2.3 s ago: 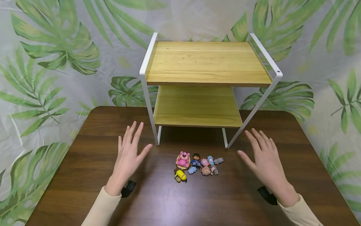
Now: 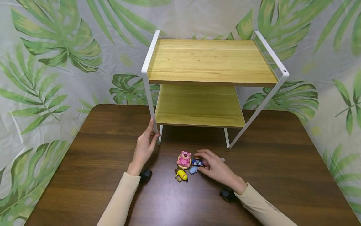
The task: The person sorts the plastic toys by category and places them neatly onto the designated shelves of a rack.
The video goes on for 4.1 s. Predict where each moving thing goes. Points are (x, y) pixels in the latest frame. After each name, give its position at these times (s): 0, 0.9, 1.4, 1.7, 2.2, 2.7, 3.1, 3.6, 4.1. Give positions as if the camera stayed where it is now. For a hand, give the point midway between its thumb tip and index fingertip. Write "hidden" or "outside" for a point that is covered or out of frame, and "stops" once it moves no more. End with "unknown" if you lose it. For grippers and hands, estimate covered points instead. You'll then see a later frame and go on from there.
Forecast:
blue toy figure with black hair: (197, 161) (198, 159) (197, 156) (197, 154) (192, 148) (187, 142) (183, 137) (179, 129) (174, 123)
right hand: (198, 161) (199, 158) (198, 154) (197, 152) (193, 146) (188, 139) (185, 135) (180, 127) (175, 121)

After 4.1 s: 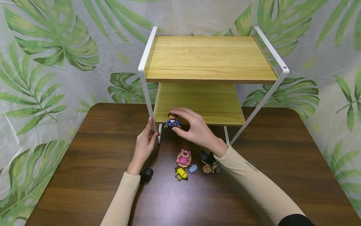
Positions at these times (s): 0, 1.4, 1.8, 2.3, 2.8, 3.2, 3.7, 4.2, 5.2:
blue toy figure with black hair: (173, 122) (164, 112) stops
right hand: (174, 120) (166, 110) (166, 109) (168, 108) (180, 113) (188, 120) (192, 134) (191, 146) (185, 159)

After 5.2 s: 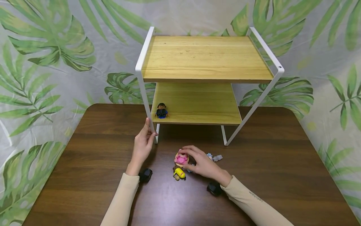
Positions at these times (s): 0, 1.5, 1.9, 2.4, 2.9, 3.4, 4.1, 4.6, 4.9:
pink bear toy: (182, 159) (184, 157) (186, 154) (187, 151) (188, 148) (187, 141) (186, 132) (184, 124) (183, 119)
right hand: (183, 159) (184, 155) (186, 153) (187, 150) (189, 146) (188, 139) (186, 130) (184, 122) (184, 117)

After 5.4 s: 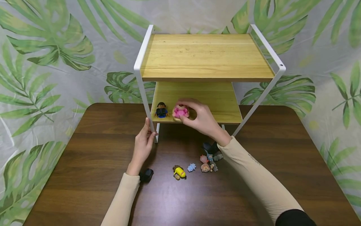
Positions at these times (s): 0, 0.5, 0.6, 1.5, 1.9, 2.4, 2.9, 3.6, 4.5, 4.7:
right hand: (181, 109) (180, 107) (179, 107) (179, 106) (180, 106) (188, 105) (195, 108) (196, 127) (187, 157) (186, 162)

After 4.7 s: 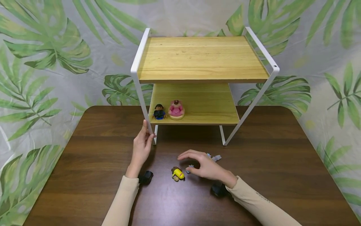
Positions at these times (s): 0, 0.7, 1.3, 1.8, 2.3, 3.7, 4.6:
yellow minion toy: (178, 174) (178, 174) (179, 175) (179, 176) (180, 170) (191, 150) (193, 141)
right hand: (184, 164) (179, 174) (179, 176) (179, 175) (180, 171) (191, 147) (195, 135)

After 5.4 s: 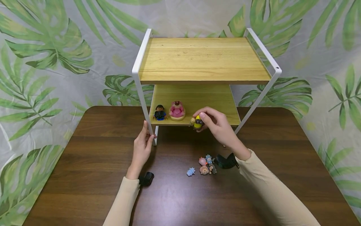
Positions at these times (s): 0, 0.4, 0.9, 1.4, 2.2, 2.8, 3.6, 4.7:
yellow minion toy: (197, 122) (198, 115) (196, 112) stops
right hand: (199, 116) (200, 108) (198, 105) (196, 105) (197, 106) (201, 105) (213, 113) (207, 143)

